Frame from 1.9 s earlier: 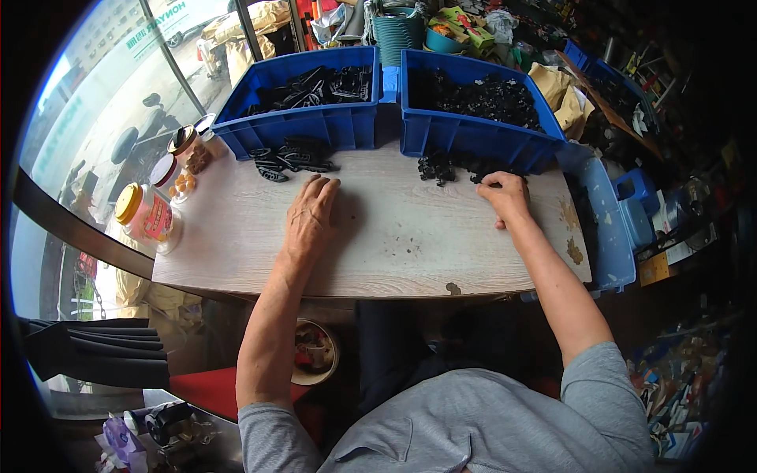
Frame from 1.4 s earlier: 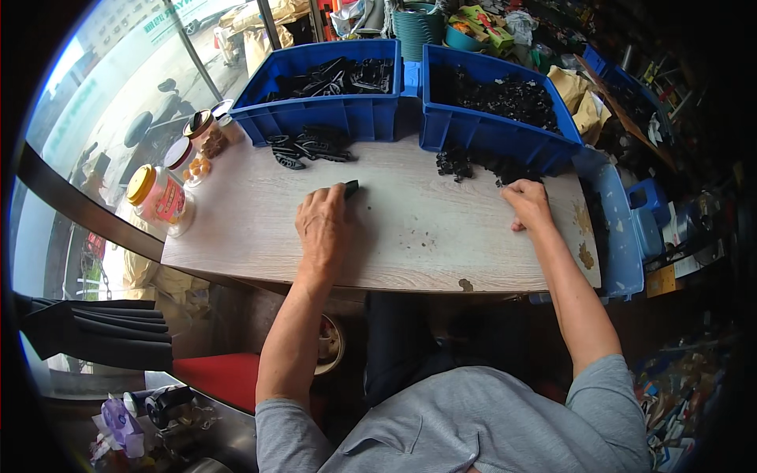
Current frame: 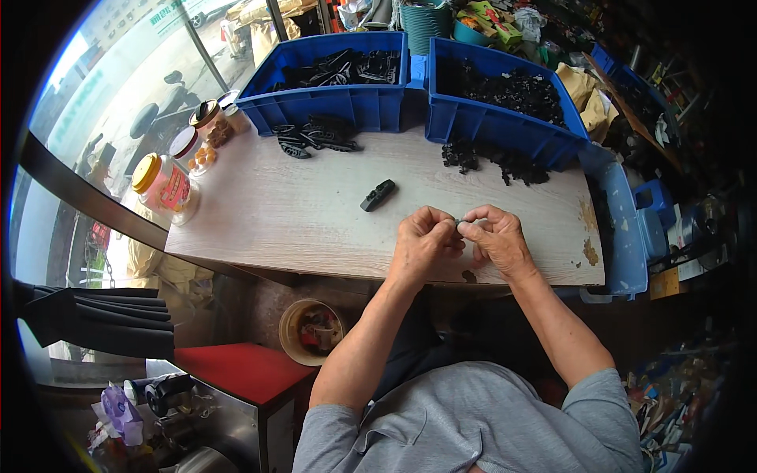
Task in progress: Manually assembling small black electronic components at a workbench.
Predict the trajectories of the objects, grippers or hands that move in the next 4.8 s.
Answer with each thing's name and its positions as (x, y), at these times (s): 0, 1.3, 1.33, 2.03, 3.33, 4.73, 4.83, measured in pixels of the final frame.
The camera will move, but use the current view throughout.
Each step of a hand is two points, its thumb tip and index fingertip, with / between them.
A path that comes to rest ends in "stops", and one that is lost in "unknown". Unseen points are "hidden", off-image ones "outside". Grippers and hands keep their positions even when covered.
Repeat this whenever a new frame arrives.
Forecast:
black oblong plastic housing: (377, 195) (459, 230) (458, 230) (458, 234) hidden hidden hidden
left hand: (451, 221)/(451, 225) (457, 224)/(456, 225) (456, 223)/(455, 225) (426, 221)/(421, 203) (344, 183)/(338, 167) (444, 217)/(447, 217) (442, 216)/(446, 217)
right hand: (463, 228)/(465, 224) (466, 222)/(466, 219) (465, 221)/(466, 219) (478, 219)/(483, 236) (506, 181)/(512, 184) (469, 216)/(461, 220) (464, 217)/(460, 217)

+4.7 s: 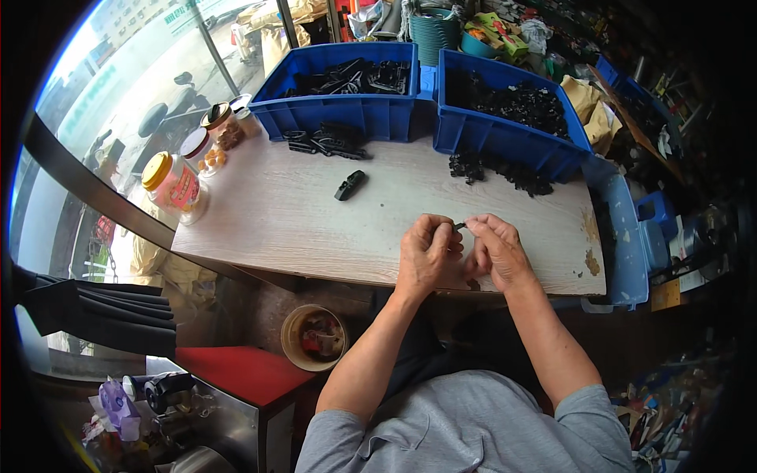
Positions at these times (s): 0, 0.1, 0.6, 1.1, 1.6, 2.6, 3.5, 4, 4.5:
black oblong plastic housing: (350, 186) (350, 186) (352, 183) (444, 229) (448, 236) (478, 234) hidden hidden hidden
left hand: (449, 226)/(452, 226) (447, 225)/(451, 226) (358, 189)/(343, 175) (444, 233)/(440, 223) (460, 237)/(457, 231) (375, 180)/(376, 158) (375, 184)/(381, 165) (384, 186)/(379, 168) (384, 180)/(381, 168)
right hand: (473, 225)/(466, 229) (469, 227)/(465, 226) (467, 229)/(467, 229) (474, 221)/(472, 221) (468, 226)/(466, 223) (493, 222)/(498, 239) (544, 200)/(544, 204) (528, 192)/(530, 192) (532, 200)/(532, 203)

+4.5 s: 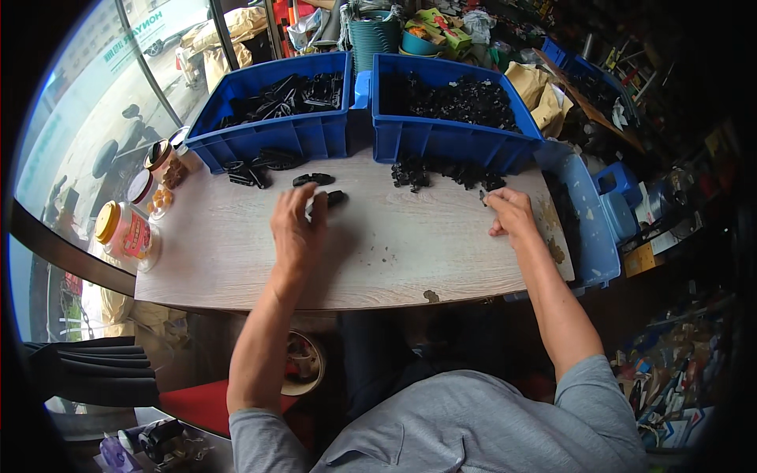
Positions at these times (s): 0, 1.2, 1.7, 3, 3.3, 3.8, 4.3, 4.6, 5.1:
black oblong plastic housing: (329, 201) (330, 201) (330, 197) (424, 240) (426, 244) (530, 203) hidden hidden hidden
black oblong plastic housing: (313, 180) (313, 180) (313, 180) (313, 180) (313, 180) (325, 178) (367, 204) stops
small black clip with spring: (484, 197) (441, 227) (437, 231) hidden hidden hidden hidden hidden hidden
left hand: (328, 200)/(323, 189) (438, 232)/(447, 222) (328, 205)/(322, 195) (418, 233)/(419, 238) (418, 239)/(419, 243) (316, 194)/(317, 176) (355, 217)/(359, 202) (355, 216)/(355, 199) (422, 249)/(421, 244)
right hand: (486, 197)/(486, 199) (450, 228)/(449, 230) (449, 225)/(449, 227) (430, 228)/(437, 242) (427, 235)/(438, 249) (543, 199)/(534, 212) (492, 186)/(494, 188) (486, 189)/(488, 187) (493, 192)/(493, 195)

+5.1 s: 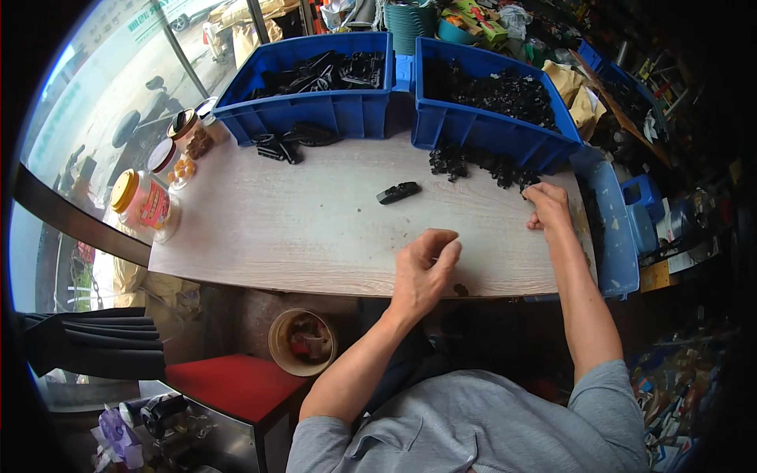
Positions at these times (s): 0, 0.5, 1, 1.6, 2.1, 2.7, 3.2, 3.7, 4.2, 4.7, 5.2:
black oblong plastic housing: (399, 192) (399, 192) (399, 192) (442, 216) (456, 231) (460, 230) (464, 233) (458, 226) (456, 229) (451, 232) (470, 246)
small black clip with spring: (524, 195) (493, 221) (482, 222) (479, 215) (469, 224) hidden hidden hidden hidden hidden hidden
left hand: (454, 242)/(452, 236) (488, 212)/(486, 210) (467, 219)/(461, 216) (442, 225)/(436, 210) (463, 234)/(462, 227) (454, 221)/(453, 224) (455, 227)/(456, 229) (436, 222)/(442, 218) (446, 230)/(448, 219) (457, 237)/(458, 226) (469, 245)/(472, 237)
right hand: (526, 190)/(525, 193) (497, 219)/(497, 225) (487, 224)/(485, 224) (491, 216)/(489, 215) (475, 224)/(473, 222) (470, 219)/(473, 233) (470, 223)/(477, 242) (485, 212)/(478, 237) (480, 217)/(476, 228) (467, 233)/(466, 226) (475, 239)/(481, 234)

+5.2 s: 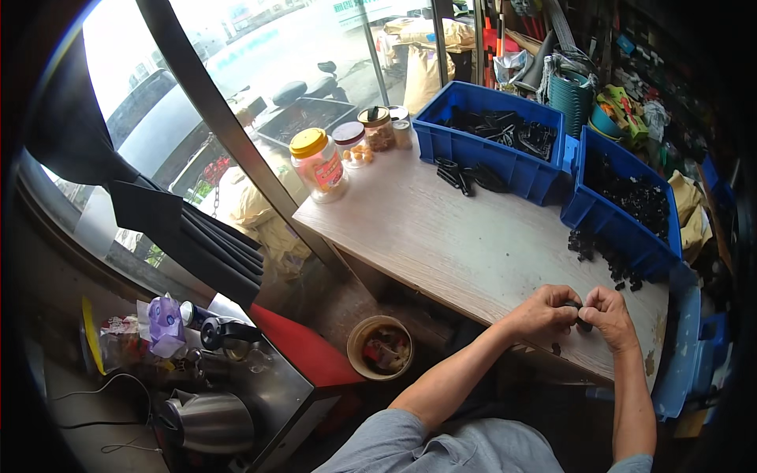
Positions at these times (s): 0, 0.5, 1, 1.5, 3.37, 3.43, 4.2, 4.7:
black oblong plastic housing: (577, 315) (580, 320) (579, 315) (579, 316) (547, 279) (547, 279) (552, 281) (568, 302)
left hand: (577, 313)/(580, 308) (575, 312)/(579, 311) (575, 308)/(578, 307) (578, 309)/(578, 309) (575, 289)/(574, 288) (573, 290)/(573, 289) (546, 288)/(551, 272) (575, 308)/(573, 299)
right hand: (583, 311)/(588, 308) (581, 311)/(587, 309) (581, 305)/(586, 304) (579, 307)/(586, 307) (579, 286)/(578, 291) (577, 289)/(576, 291) (592, 292)/(590, 292) (587, 296)/(586, 294)

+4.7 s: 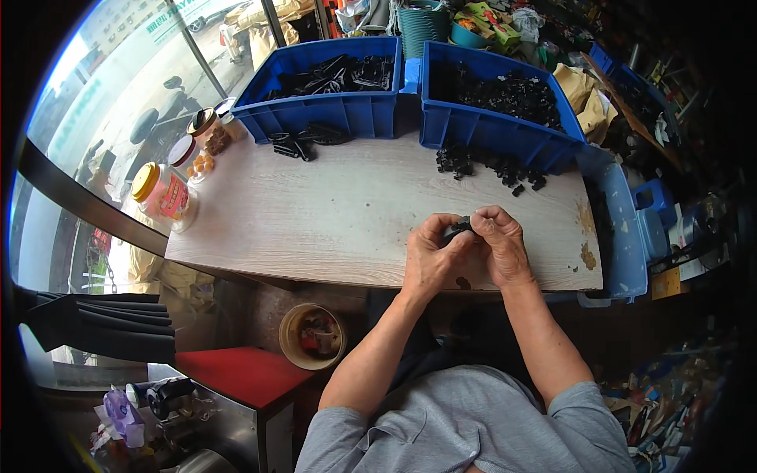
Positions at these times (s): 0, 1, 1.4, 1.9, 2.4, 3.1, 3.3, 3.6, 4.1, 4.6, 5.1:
black oblong plastic housing: (457, 231) (466, 234) (457, 232) (455, 227) (569, 200) hidden hidden hidden hidden hidden hidden
black oblong plastic housing: hidden hidden hidden hidden (353, 164) (370, 186) stops
small black clip with spring: hidden hidden hidden hidden hidden (516, 191) (519, 194) (518, 198) (487, 214) (486, 230) (485, 225)
left hand: (469, 234)/(464, 225) (457, 225)/(458, 227) (333, 146)/(324, 121) (338, 158)/(337, 150) (344, 176)/(350, 158) (428, 254)/(425, 246) (434, 253)/(431, 247) (452, 242)/(447, 231) (484, 218)/(482, 215) (480, 224)/(478, 222) (396, 197)/(382, 185)
right hand: (477, 217)/(477, 215) (469, 222)/(478, 239) (470, 220)/(479, 240) (468, 220)/(476, 236) (578, 198)/(569, 213) (521, 181)/(526, 192) (520, 186)/(524, 194) (520, 192)/(523, 200) (492, 218)/(490, 222) stops

